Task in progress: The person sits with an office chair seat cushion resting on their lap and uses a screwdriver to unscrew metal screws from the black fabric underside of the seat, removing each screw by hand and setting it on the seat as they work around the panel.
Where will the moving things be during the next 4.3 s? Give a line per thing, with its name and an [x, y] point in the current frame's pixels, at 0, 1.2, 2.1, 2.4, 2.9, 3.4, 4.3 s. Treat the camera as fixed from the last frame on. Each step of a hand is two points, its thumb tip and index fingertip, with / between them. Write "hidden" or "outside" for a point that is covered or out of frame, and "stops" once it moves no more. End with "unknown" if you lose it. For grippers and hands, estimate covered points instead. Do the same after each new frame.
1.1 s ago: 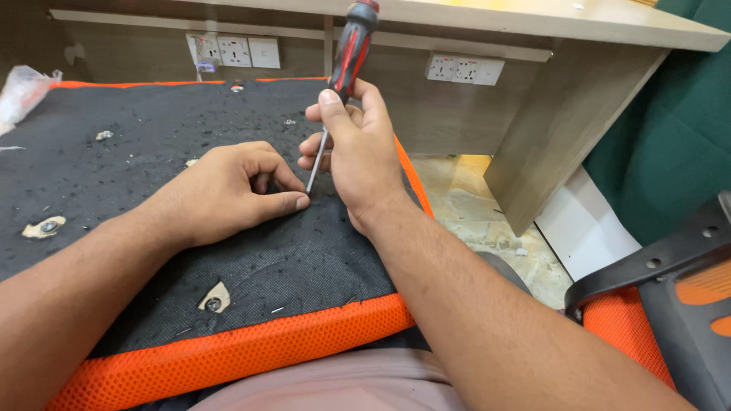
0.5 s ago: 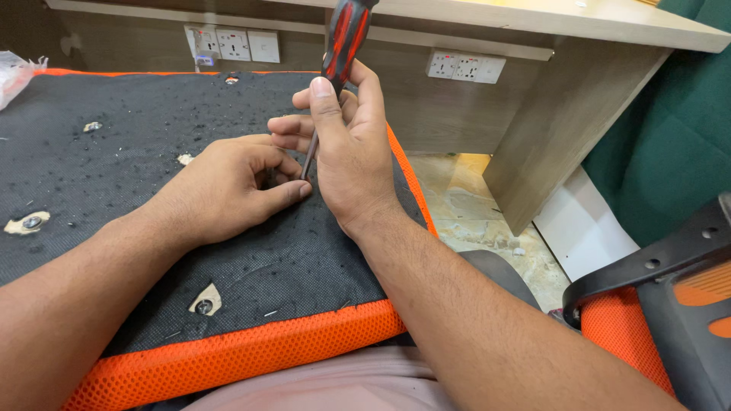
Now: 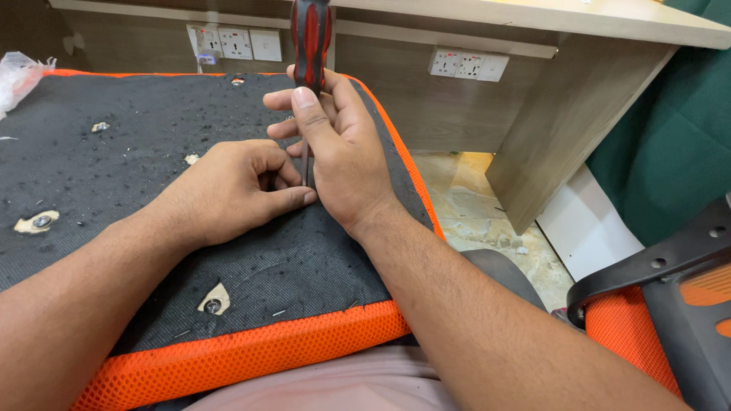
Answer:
red and black screwdriver: [310, 71] [296, 62] [281, 74] [286, 68] [290, 83] [323, 71] [297, 71]
left hand: [311, 197]/[288, 200] [310, 192]/[290, 196] [311, 192]/[291, 194] [312, 195]/[308, 189] [316, 194]/[295, 194] [309, 197]/[299, 193] [306, 196]/[291, 192]
right hand: [307, 92]/[292, 78] [243, 36]/[298, 98] [244, 54]/[273, 93] [230, 41]/[270, 96] [236, 26]/[268, 74] [275, 33]/[290, 92] [253, 51]/[272, 96]

